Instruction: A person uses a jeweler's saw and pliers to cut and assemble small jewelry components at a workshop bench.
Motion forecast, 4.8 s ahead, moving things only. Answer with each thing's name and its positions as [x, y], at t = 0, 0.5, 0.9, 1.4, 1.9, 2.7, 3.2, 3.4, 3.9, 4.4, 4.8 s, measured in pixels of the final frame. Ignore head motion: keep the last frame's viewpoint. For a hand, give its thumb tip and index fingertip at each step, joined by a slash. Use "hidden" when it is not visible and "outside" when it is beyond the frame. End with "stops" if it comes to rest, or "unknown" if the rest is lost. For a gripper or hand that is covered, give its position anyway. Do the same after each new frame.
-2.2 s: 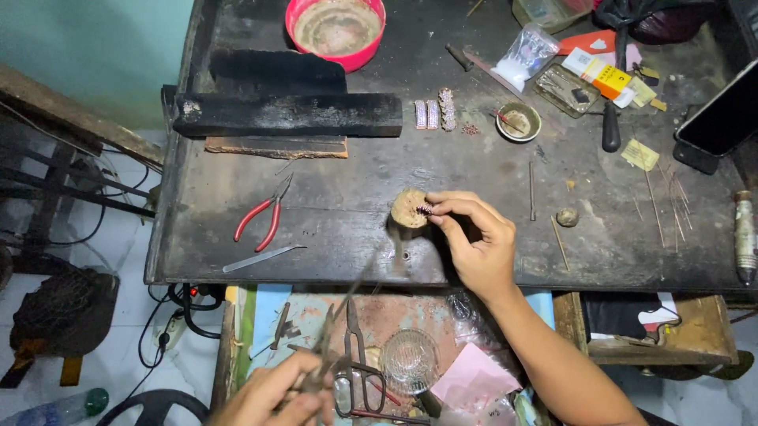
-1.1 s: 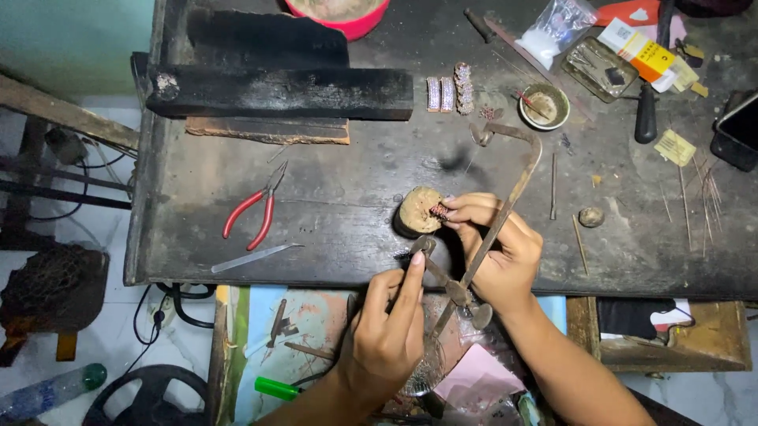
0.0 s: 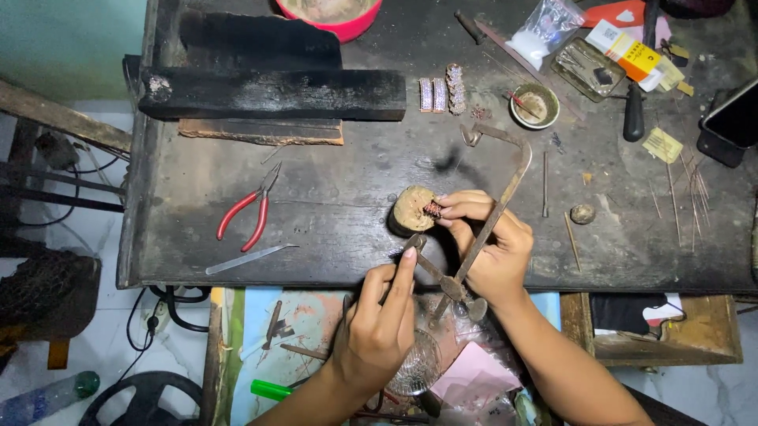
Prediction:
jeweler's saw: [478, 244] [478, 245] [482, 247] [481, 248] [491, 247] [489, 246] [489, 246] [488, 247] [486, 251] [481, 258] [469, 260]
thin saw blade: [454, 178] [455, 176] [456, 175] [452, 178] [452, 179] [452, 178] [451, 181] [450, 183] [449, 186] [445, 192] hidden
left hand: [405, 284]/[411, 254] [408, 285]/[412, 254] [404, 287]/[412, 254] [401, 296]/[403, 286] [410, 305]/[417, 267] [409, 300]/[415, 265] [408, 298]/[414, 262] [407, 299]/[413, 265] [406, 300]/[404, 300] [401, 313]/[405, 288] [397, 317]/[401, 279]

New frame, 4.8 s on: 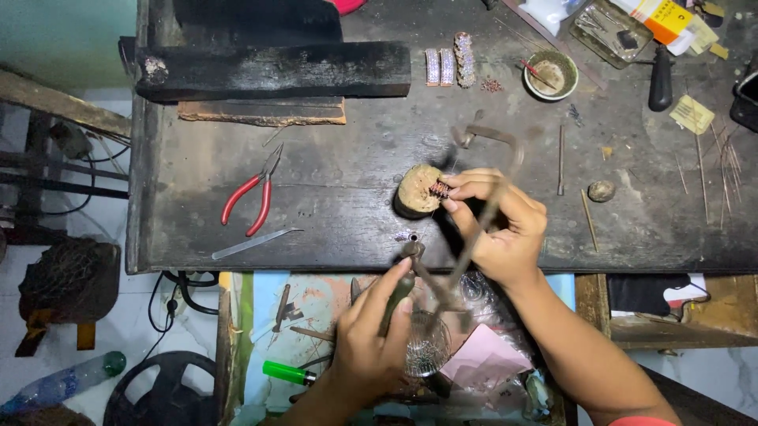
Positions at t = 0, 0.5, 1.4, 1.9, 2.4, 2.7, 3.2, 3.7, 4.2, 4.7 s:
jeweler's saw: [474, 243] [375, 201] [369, 212] [325, 198] [426, 209] [392, 210] [404, 223] [414, 220] [409, 228] [401, 221]
red beaded jewelry piece: [439, 189] [442, 189] [441, 189] hidden hidden hidden [461, 206] stops
thin saw blade: hidden hidden hidden hidden [487, 243] [452, 241] [461, 265] [467, 271] [473, 278] [491, 254]
left hand: [400, 302]/[403, 263] [393, 293]/[404, 257] [384, 310]/[395, 291] [358, 299]/[365, 257] [387, 326]/[405, 291] [358, 321]/[370, 290] [371, 338]/[368, 310] [383, 334]/[384, 313] [354, 329]/[357, 319] [358, 334]/[362, 324]
right hand: [447, 197]/[454, 197] [448, 196]/[456, 196] [450, 195]/[455, 191] [464, 222]/[468, 212] [524, 195]/[525, 158] [498, 203]/[480, 186] [507, 208]/[481, 199] [510, 197]/[506, 187] [393, 294]/[369, 279] [401, 273]/[402, 287]

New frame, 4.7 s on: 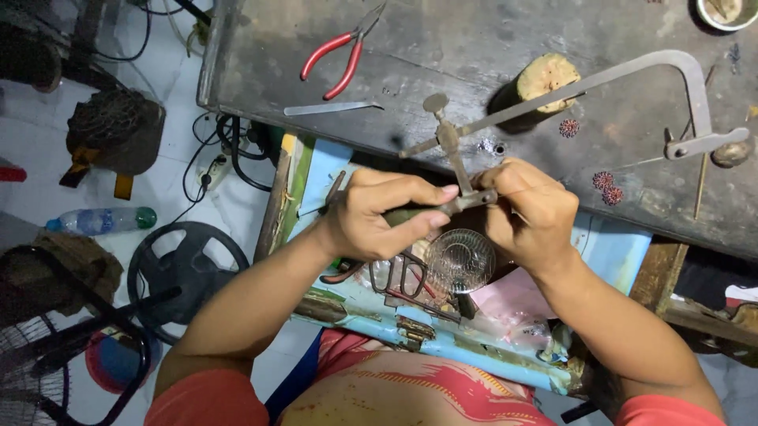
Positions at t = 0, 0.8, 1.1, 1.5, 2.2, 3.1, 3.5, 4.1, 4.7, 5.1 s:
jeweler's saw: [521, 109] [497, 122] [482, 108] [362, 86] [313, 60] [310, 62] [325, 66] [376, 69] [495, 134] [510, 198]
thin saw blade: [622, 167] [530, 194] [469, 193] hidden hidden hidden hidden hidden hidden hidden
thin saw blade: hidden hidden hidden hidden hidden hidden hidden [490, 175] [561, 181] [555, 181]
left hand: [445, 214]/[449, 205] [410, 209]/[416, 193] [406, 191]/[407, 172] [388, 158]/[385, 140] [350, 120]/[344, 97] [354, 128]/[345, 101] [410, 166]/[393, 139] [437, 192]/[425, 172] [460, 233]/[464, 207] [465, 245]/[481, 225]
right hand: [486, 178]/[480, 194] [485, 208]/[477, 191] [493, 175]/[485, 186] [427, 219]/[441, 236] [388, 250]/[374, 235] [352, 218]/[354, 191] [498, 140]/[496, 130] [539, 175]/[589, 124] [540, 217]/[586, 180] [546, 198]/[586, 161]

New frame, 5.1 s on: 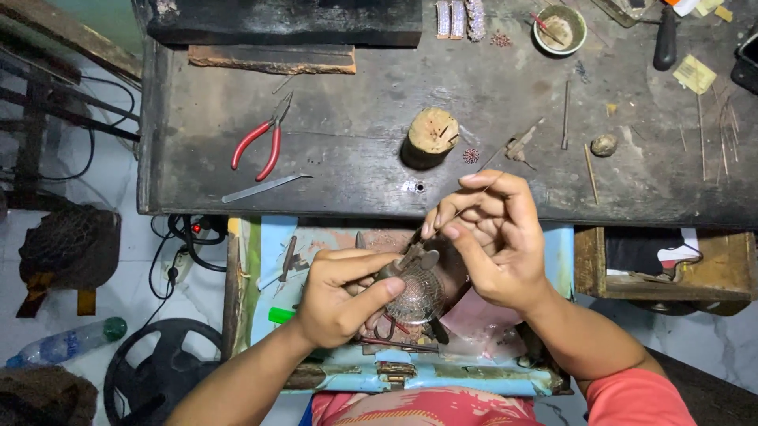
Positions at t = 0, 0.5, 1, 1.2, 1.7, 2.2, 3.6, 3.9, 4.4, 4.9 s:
jeweler's saw: [426, 231] [430, 231] [422, 235] [422, 230] [439, 200] [424, 193] [426, 221] [409, 239] stops
thin saw blade: [450, 211] [455, 203] [450, 204] [448, 202] [432, 179] [448, 218] [429, 218] [413, 232] stops
left hand: [399, 281]/[410, 260] [398, 278]/[418, 259] [394, 277]/[410, 262] [394, 276]/[410, 261] [379, 266]/[400, 253] [395, 298]/[404, 278] [403, 292]/[424, 297] [392, 314]/[414, 324] stops
right hand: [449, 226]/[467, 190] [444, 218]/[459, 172] [441, 222]/[451, 181] [437, 222]/[448, 179] [400, 260]/[419, 236] [424, 288]/[411, 284] [444, 177]/[422, 232] [436, 187]/[415, 234] [423, 196]/[411, 233] [441, 182]/[417, 213]

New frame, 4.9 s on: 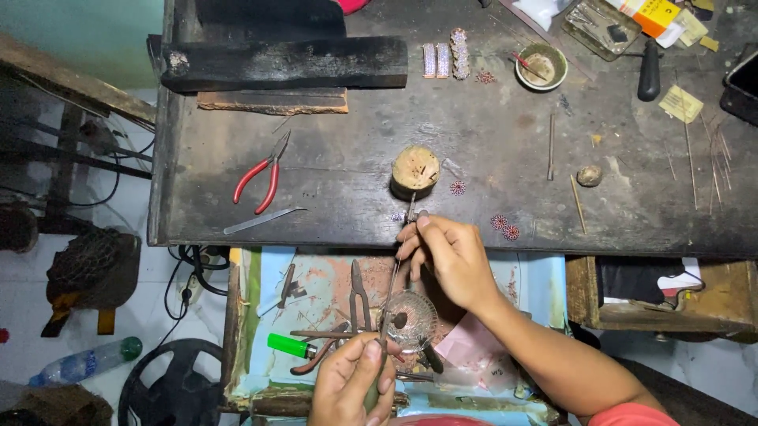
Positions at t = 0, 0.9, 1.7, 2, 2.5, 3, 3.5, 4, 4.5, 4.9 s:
jeweler's saw: [393, 272] [392, 274] [393, 271] [393, 271] [399, 276] [332, 259] [411, 213] [461, 203] [457, 205] [469, 209]
red beaded jewelry piece: [458, 187] [458, 187] [458, 187] [458, 187] [458, 187] [457, 191] [440, 171] [431, 173] stops
thin saw blade: [398, 265] [394, 264] [395, 262] [396, 262] [394, 256] [385, 252] hidden hidden hidden hidden
left hand: [378, 341]/[402, 352] [373, 343]/[400, 351] [374, 342]/[400, 350] [373, 341]/[399, 350] [373, 340]/[398, 351] [354, 353]/[365, 329] [386, 289]/[384, 256] [404, 255]/[405, 227] [400, 255]/[400, 224] [396, 258]/[400, 228]
right hand: [422, 216]/[402, 246] [411, 221]/[400, 243] [414, 221]/[425, 204] [417, 228]/[416, 214] [418, 211]/[426, 247] [457, 191]/[456, 178] [441, 166]/[440, 153] [434, 174]/[442, 168] [435, 178]/[439, 174] [434, 176]/[437, 174]

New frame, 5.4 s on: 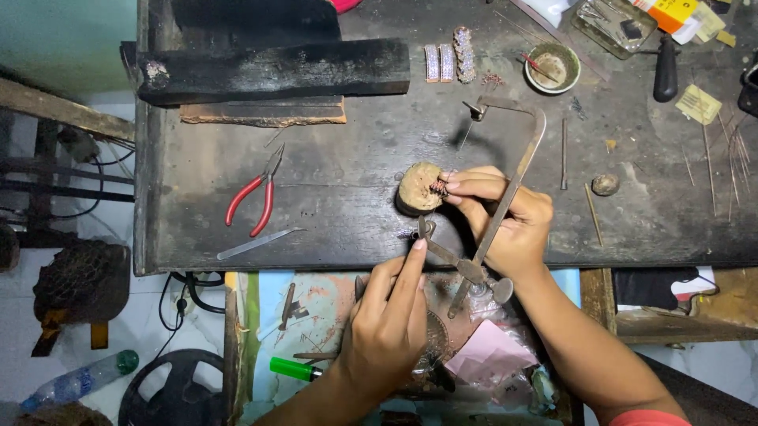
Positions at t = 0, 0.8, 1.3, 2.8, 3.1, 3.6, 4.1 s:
jeweler's saw: [494, 227] [491, 228] [483, 253] [485, 247] [466, 238] [383, 229] [374, 225]
thin saw blade: [459, 150] [457, 153] [429, 220] hidden hidden hidden hidden
left hand: [412, 275]/[413, 276] [408, 279]/[414, 255] [404, 299]/[403, 299] [414, 299]/[414, 282] [407, 302]/[409, 266] [402, 308]/[405, 281] [399, 306]/[409, 279]

